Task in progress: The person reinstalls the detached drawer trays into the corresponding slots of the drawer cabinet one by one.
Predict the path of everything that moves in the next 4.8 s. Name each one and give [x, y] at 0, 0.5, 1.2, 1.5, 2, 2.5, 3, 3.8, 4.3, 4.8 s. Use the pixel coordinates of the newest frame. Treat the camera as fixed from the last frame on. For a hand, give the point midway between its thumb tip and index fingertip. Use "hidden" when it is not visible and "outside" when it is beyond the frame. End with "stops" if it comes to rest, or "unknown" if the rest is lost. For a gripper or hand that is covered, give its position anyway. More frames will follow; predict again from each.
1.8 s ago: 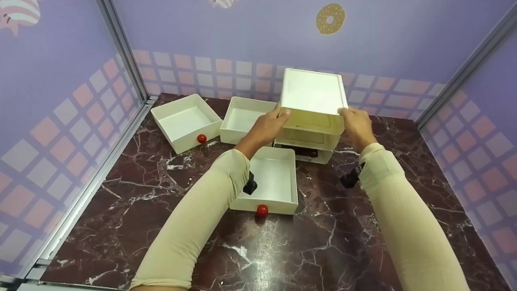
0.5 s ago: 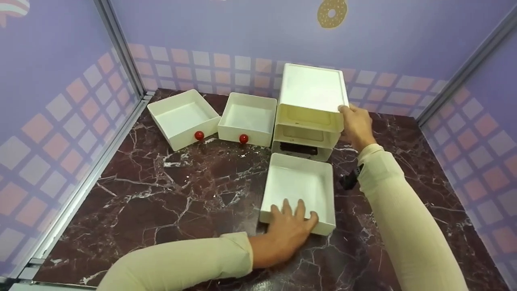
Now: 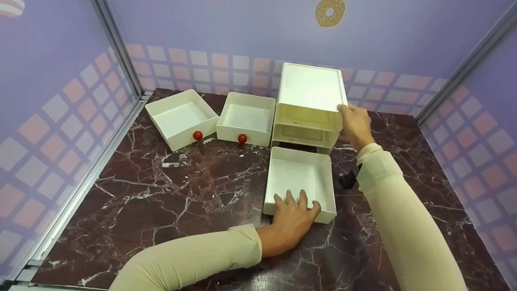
white drawer tray with red knob: [301, 183] [301, 173] [302, 169] [301, 166] [300, 161] [300, 159] [301, 155] [301, 155] [301, 149] [302, 151]
left hand: [307, 203] [307, 191] [299, 200] unknown

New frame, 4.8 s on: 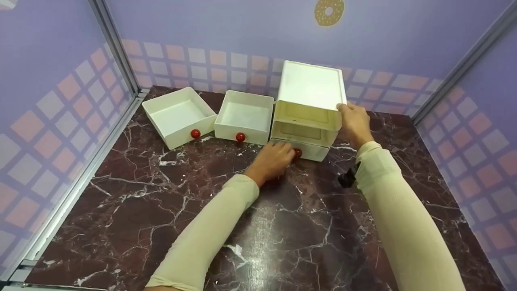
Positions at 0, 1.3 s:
left hand: [284, 150] [240, 131]

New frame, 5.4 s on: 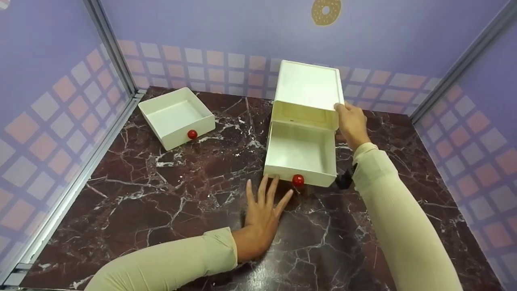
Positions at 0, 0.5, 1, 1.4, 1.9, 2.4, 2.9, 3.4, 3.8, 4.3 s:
white drawer tray with red knob: [301, 151] [302, 148] [302, 139] [302, 140] [302, 138] [302, 135] stops
left hand: [283, 206] [280, 193] [285, 176] [296, 167] [302, 151] [302, 145] [299, 139] [248, 125] [195, 123] [183, 128]

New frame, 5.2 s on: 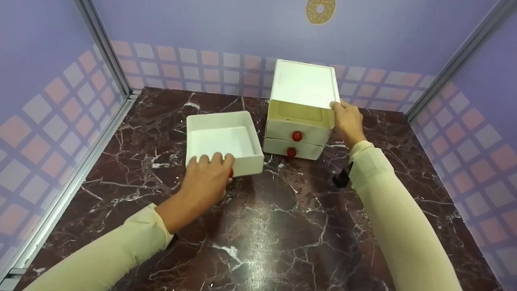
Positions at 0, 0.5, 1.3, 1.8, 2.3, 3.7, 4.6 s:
white drawer tray with red knob: [224, 145] [261, 164] [298, 159] [301, 148] [302, 141] [304, 130] [303, 121]
left hand: [227, 168] [254, 195] [287, 191] [292, 178] [292, 167] [309, 173] [304, 133]

